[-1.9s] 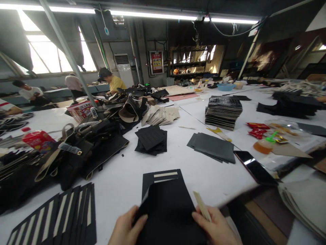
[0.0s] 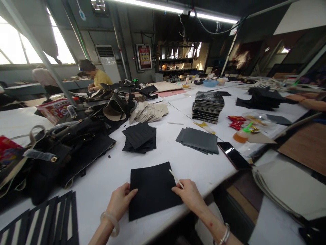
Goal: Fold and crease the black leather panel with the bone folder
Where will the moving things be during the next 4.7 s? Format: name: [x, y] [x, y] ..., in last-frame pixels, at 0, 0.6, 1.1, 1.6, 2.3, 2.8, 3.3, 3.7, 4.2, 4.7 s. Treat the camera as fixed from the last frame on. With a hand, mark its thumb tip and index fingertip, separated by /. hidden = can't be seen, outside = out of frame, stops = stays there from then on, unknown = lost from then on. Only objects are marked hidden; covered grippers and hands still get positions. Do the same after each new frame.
ivory bone folder: [176, 179] [175, 179] [174, 180] [176, 179] [174, 186] [172, 202] [169, 222] [163, 212] [159, 202] [157, 193]
right hand: [174, 187]/[178, 192] [177, 189]/[179, 191] [176, 187]/[178, 190] [174, 187]/[179, 191] [182, 191]/[177, 191] [172, 218]/[163, 208] [174, 216]/[163, 202] [171, 209]/[161, 195] [170, 199]/[161, 189] [165, 192]/[159, 184]

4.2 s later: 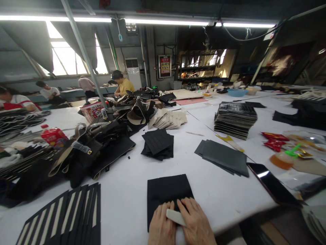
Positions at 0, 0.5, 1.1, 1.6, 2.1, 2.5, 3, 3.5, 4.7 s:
black leather panel: [170, 199] [170, 199] [170, 204] [171, 209] [162, 217] [162, 214] [160, 212] [161, 212] [160, 216]
ivory bone folder: [176, 217] [174, 207] [173, 204] [172, 200] [188, 203] [186, 204] [162, 186] [188, 206] [168, 186]
left hand: [173, 219]/[175, 206] [174, 213]/[174, 199] [173, 210]/[175, 196] [172, 206]/[174, 191] [171, 220]/[179, 204] [168, 219]/[168, 195] [168, 219]/[167, 194] [168, 218]/[168, 193] [171, 212]/[167, 189]
right hand: [188, 217]/[178, 203] [183, 207]/[176, 197] [181, 204]/[175, 194] [177, 200]/[172, 190] [195, 207]/[192, 197] [203, 213]/[189, 199] [174, 191]/[162, 184] [207, 219]/[189, 206] [173, 195]/[167, 185]

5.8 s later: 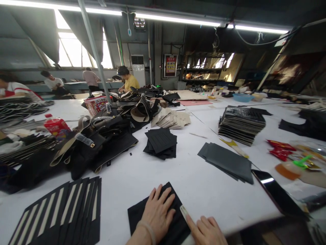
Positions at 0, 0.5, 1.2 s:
black leather panel: [159, 216] [164, 212] [162, 204]
ivory bone folder: [185, 214] [188, 178] [167, 186]
left hand: [174, 210]/[177, 196] [153, 191]/[152, 186] [163, 204]/[159, 185]
right hand: [197, 229]/[187, 217] [193, 185]/[187, 175] [180, 197]/[167, 188]

